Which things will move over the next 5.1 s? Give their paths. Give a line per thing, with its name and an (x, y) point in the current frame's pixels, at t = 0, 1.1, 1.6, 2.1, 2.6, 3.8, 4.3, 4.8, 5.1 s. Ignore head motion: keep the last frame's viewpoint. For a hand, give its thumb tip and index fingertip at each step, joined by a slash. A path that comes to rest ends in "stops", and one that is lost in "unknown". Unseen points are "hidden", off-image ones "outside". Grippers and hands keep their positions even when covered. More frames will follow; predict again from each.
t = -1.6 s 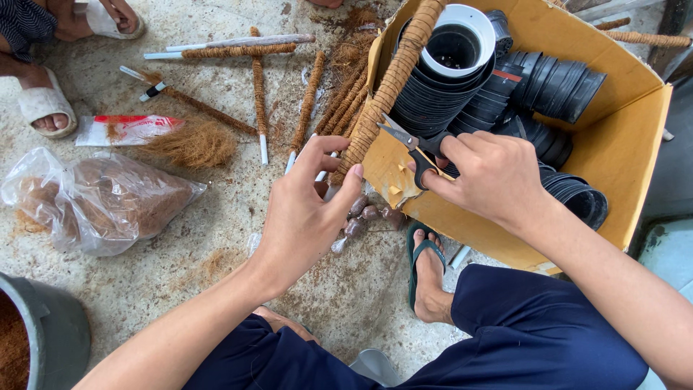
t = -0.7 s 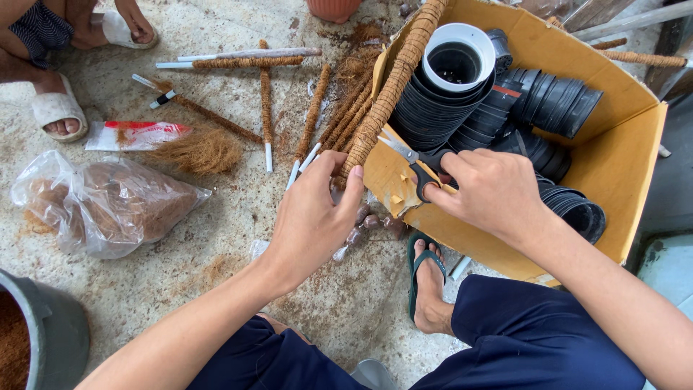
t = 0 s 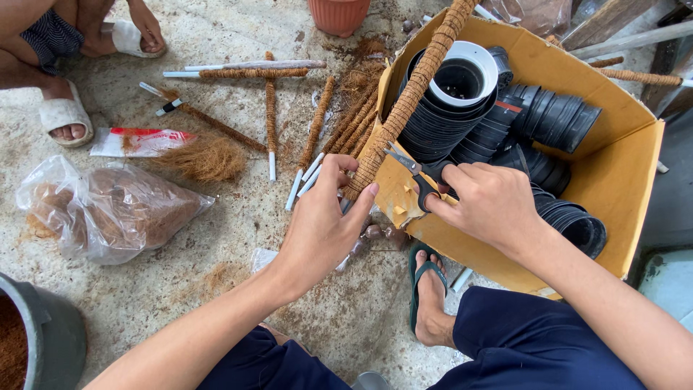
long coir-wrapped pole with white tip: (414, 87) (412, 96) (413, 100) (460, 99) (527, 124) (400, 156) stops
black-handled scissors: (418, 170) (412, 174) (415, 177) (508, 132) (546, 173) (439, 163) (453, 154) (435, 165) (441, 159)
left hand: (375, 189)/(355, 168) (369, 184)/(350, 165) (369, 187)/(351, 167) (398, 198)/(391, 186) (400, 180)/(410, 182) (393, 189)/(408, 166) (392, 189)/(400, 163) stops
right hand: (430, 196)/(453, 191) (426, 198)/(449, 192) (426, 204)/(452, 205) (464, 160)/(455, 160) (466, 180)/(465, 170) (435, 176)/(475, 175) (449, 168)/(482, 176) (441, 174)/(471, 172) (461, 166)/(488, 171)

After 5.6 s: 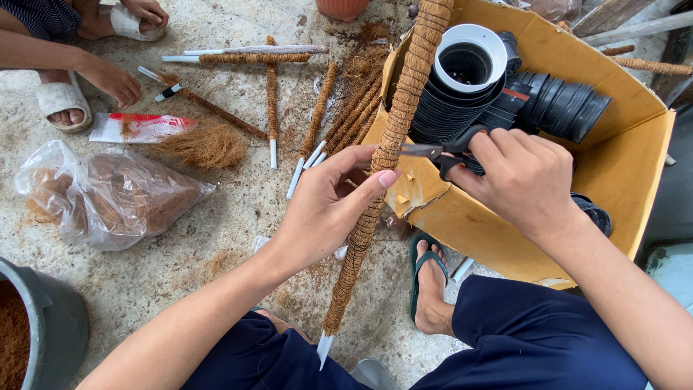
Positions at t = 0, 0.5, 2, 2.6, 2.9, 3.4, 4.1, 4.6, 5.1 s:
long coir-wrapped pole with white tip: (392, 143) (390, 142) (385, 143) (380, 142) (381, 144) (380, 143) (378, 144) (379, 140) (373, 139)
black-handled scissors: (435, 153) (443, 152) (424, 172) (423, 162) (424, 162) (435, 152) (424, 164) (420, 168) (418, 170)
left hand: (391, 179)/(391, 155) (389, 177)/(388, 152) (387, 175)/(384, 157) (382, 173)/(379, 157) (383, 176)/(379, 157) (381, 174)/(373, 155) (383, 173)/(374, 154) (383, 173)/(366, 153) (380, 170)/(363, 146)
right hand: (450, 159)/(485, 158) (467, 159)/(493, 154) (443, 199)/(467, 193) (444, 183)/(471, 177) (447, 178)/(477, 177) (453, 177)/(477, 174) (446, 190)/(467, 180) (443, 193)/(466, 189) (439, 200)/(465, 199)

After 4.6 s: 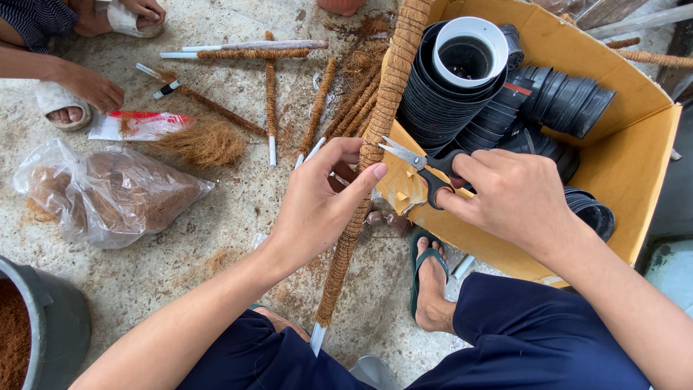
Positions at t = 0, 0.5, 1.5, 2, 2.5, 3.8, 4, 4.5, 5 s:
long coir-wrapped pole with white tip: (377, 135) (371, 134) (367, 132) (369, 134) (369, 135) (254, 139) (220, 139) (311, 101) (298, 27)
black-handled scissors: (420, 164) (418, 165) (410, 180) (414, 175) (411, 175) (375, 217) (371, 222) (367, 129) (354, 62)
left hand: (381, 169)/(365, 149) (379, 165)/(362, 142) (379, 161)/(352, 137) (381, 166)/(355, 140) (382, 164)/(357, 143) (232, 117)/(250, 118) (202, 117)/(217, 118) (277, 185)/(260, 163) (270, 211)/(249, 196)
right hand: (444, 188)/(466, 184) (439, 195)/(466, 194) (422, 220)/(441, 224) (421, 213)/(452, 218) (422, 213)/(448, 218) (373, 232)/(364, 233) (368, 242)/(367, 239) (357, 141)/(364, 152) (336, 66)/(326, 87)

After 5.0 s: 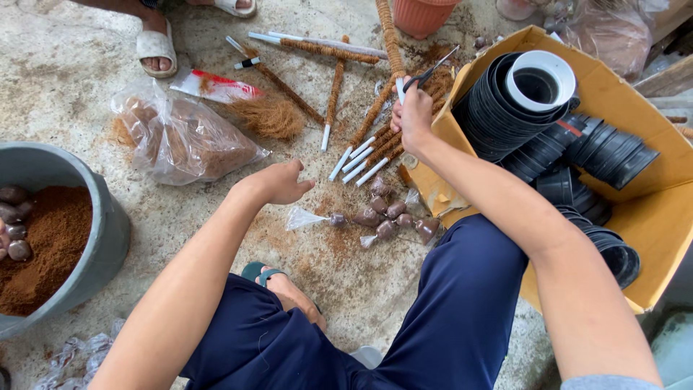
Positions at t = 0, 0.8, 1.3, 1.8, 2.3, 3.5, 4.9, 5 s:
long coir-wrapped pole with white tip: (389, 32) outside outside outside (222, 173) (309, 165) (267, 220) (264, 225)
black-handled scissors: (427, 75) (413, 74) (405, 81) (402, 82) (394, 112) (401, 214) (421, 192) (406, 188)
left hand: (313, 184)/(296, 168) (312, 189)/(298, 176) (310, 186)/(294, 169) (321, 139)/(314, 145) (338, 137)/(315, 121) (322, 169)/(311, 149) (298, 138)/(314, 132) (300, 137)/(315, 134)
right hand: (411, 74)/(395, 90) (411, 68)/(390, 97) (398, 72)/(385, 103) (383, 87)/(374, 118) (373, 119)/(378, 133) (424, 223)/(428, 218) (433, 200)/(444, 189) (418, 195)/(432, 192)

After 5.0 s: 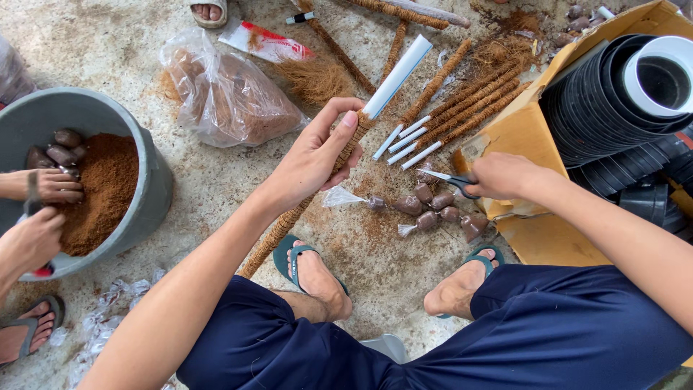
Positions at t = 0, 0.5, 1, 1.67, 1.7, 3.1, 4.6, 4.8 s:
long coir-wrapped pole with white tip: (298, 209) (316, 199) (328, 186) (355, 154) (355, 154) (356, 135) (376, 135) (372, 137)
black-handled scissors: (456, 181) (434, 124) (420, 140) (411, 142) (411, 142) (411, 137) (432, 130) (429, 128)
left hand: (353, 115)/(369, 111) (375, 110)/(383, 102) (384, 118)/(386, 104) (381, 134)/(383, 136) (381, 133)/(384, 135) (385, 125)/(371, 106) (408, 120)/(392, 104) (398, 128)/(384, 116)
right hand: (468, 191)/(485, 191) (446, 159)/(471, 133) (437, 170)/(456, 144) (431, 175)/(454, 165) (432, 175)/(454, 165) (427, 171)/(452, 163) (447, 163)/(469, 156) (444, 162)/(470, 152)

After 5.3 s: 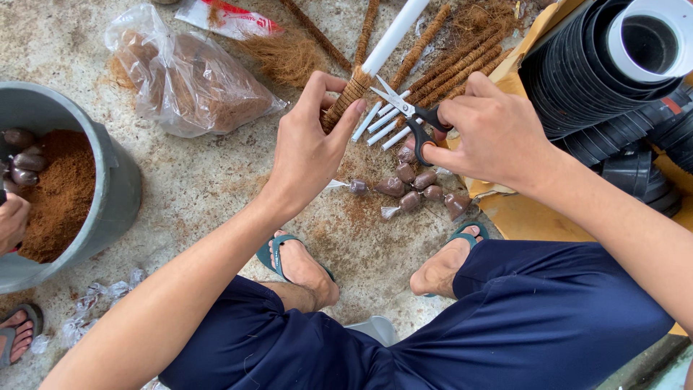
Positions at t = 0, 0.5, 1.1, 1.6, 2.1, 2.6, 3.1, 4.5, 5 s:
long coir-wrapped pole with white tip: (334, 117) (335, 118) (331, 124) (331, 120) (325, 128) (308, 143) (275, 163) (339, 97) (282, 78)
black-handled scissors: (408, 110) (401, 112) (400, 108) (410, 101) (413, 106) (413, 108) (415, 115) (436, 82) (431, 62)
left hand: (361, 103)/(341, 86) (364, 107)/(343, 92) (365, 106)/(341, 87) (361, 107)/(337, 91) (363, 109)/(341, 90) (364, 114)/(345, 93) (362, 119)/(346, 98) (359, 97)/(348, 79) (184, 15)/(205, 8)
right hand: (422, 147)/(451, 133) (417, 152)/(441, 143) (420, 148)/(443, 134) (427, 139)/(452, 128) (432, 141)/(460, 123) (433, 142)/(461, 127) (438, 148)/(469, 123) (420, 122)/(448, 118) (416, 107)/(437, 85)

